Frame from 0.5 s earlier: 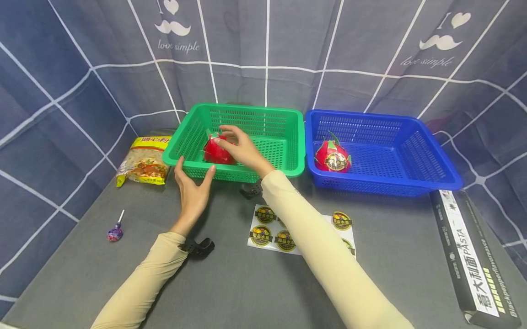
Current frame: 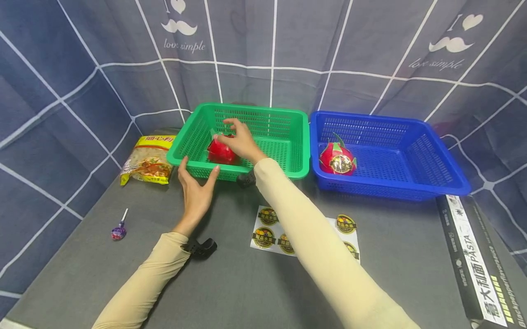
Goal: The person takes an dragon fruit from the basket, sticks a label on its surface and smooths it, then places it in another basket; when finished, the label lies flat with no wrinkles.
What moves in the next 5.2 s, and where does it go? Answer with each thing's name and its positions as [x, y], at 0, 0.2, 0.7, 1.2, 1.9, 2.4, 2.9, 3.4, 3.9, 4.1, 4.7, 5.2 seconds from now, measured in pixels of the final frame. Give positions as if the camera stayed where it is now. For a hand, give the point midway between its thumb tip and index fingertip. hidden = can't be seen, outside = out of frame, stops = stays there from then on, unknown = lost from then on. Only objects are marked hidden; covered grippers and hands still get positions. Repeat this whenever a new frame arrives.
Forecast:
red dragon fruit with green tips: [222, 151] [222, 151] [222, 148] [222, 149] [221, 149] [221, 148] [223, 147] [222, 146] [221, 143] [224, 142] [238, 133] [262, 139]
right hand: [216, 127] [219, 128] [224, 138] [220, 145] [216, 145] [218, 148] [219, 147] [220, 145] [223, 141] [225, 140] [244, 133] [269, 144]

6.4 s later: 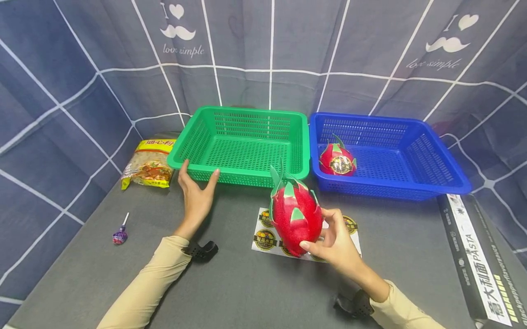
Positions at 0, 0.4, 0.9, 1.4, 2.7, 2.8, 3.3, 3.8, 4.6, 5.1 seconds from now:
red dragon fruit with green tips: [296, 216] [295, 253] [299, 278] [302, 282] [311, 280] [313, 278] stops
right hand: [307, 229] [308, 265] [313, 294] [313, 301] [327, 291] [329, 289] [336, 278] [341, 272] [363, 224] [360, 197]

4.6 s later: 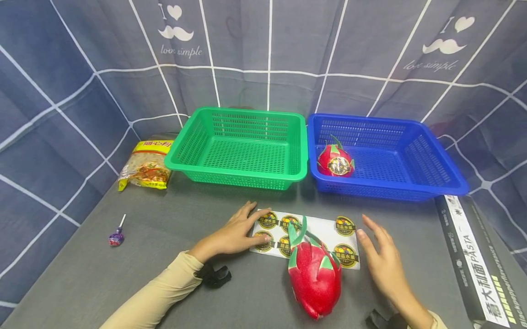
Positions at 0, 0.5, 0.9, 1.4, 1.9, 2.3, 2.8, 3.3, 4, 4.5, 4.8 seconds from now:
right hand: [361, 225] [358, 198] [355, 194] [345, 207] [343, 213] [342, 218] [338, 220] [336, 223] [338, 221] [336, 224] [335, 224]

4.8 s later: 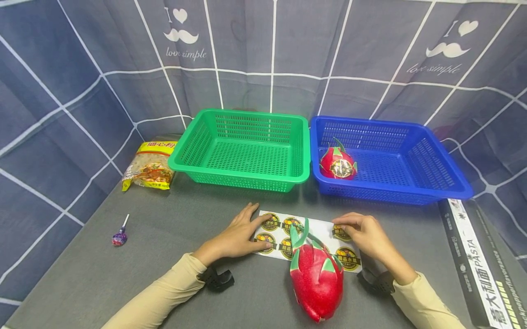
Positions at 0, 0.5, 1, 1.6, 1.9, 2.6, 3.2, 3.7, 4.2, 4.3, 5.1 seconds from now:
red dragon fruit with green tips: [316, 281] [316, 281] [316, 281] [317, 281] [318, 282] [322, 290] [320, 292] [308, 270] [296, 248] stops
round black and gold label: [343, 232] [340, 231] [332, 236] [332, 241] [332, 237] [333, 235] [337, 241] [334, 250] [323, 254] [322, 255] [312, 261]
right hand: [337, 227] [339, 227] [332, 234] [329, 239] [328, 235] [329, 233] [331, 237] [327, 245] [319, 247] [316, 248] [303, 257]

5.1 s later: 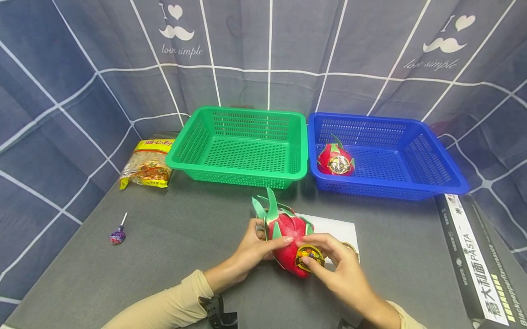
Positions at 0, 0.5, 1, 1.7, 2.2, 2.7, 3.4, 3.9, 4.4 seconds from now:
right hand: [301, 253] [298, 254] [303, 244] [304, 240] [306, 238] [307, 237] [310, 232] [311, 232] [310, 237]

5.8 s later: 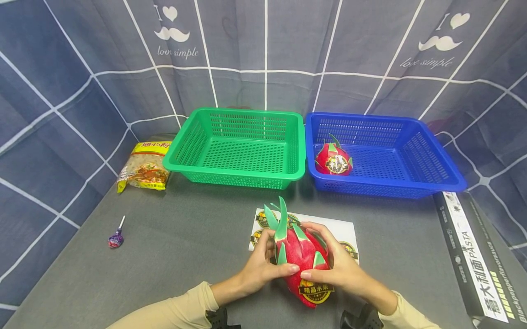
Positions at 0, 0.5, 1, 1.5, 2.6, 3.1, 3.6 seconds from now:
red dragon fruit with green tips: [302, 264] [303, 264] [303, 268] [305, 263] [353, 211] [384, 169] [377, 144]
round black and gold label: [315, 289] [315, 291] [310, 294] [311, 293] [356, 238] [382, 189] [378, 158]
left hand: [289, 254] [289, 254] [289, 251] [286, 248] [284, 232] [307, 193] [328, 176]
right hand: [301, 250] [302, 253] [302, 259] [303, 252] [359, 201] [392, 156] [385, 130]

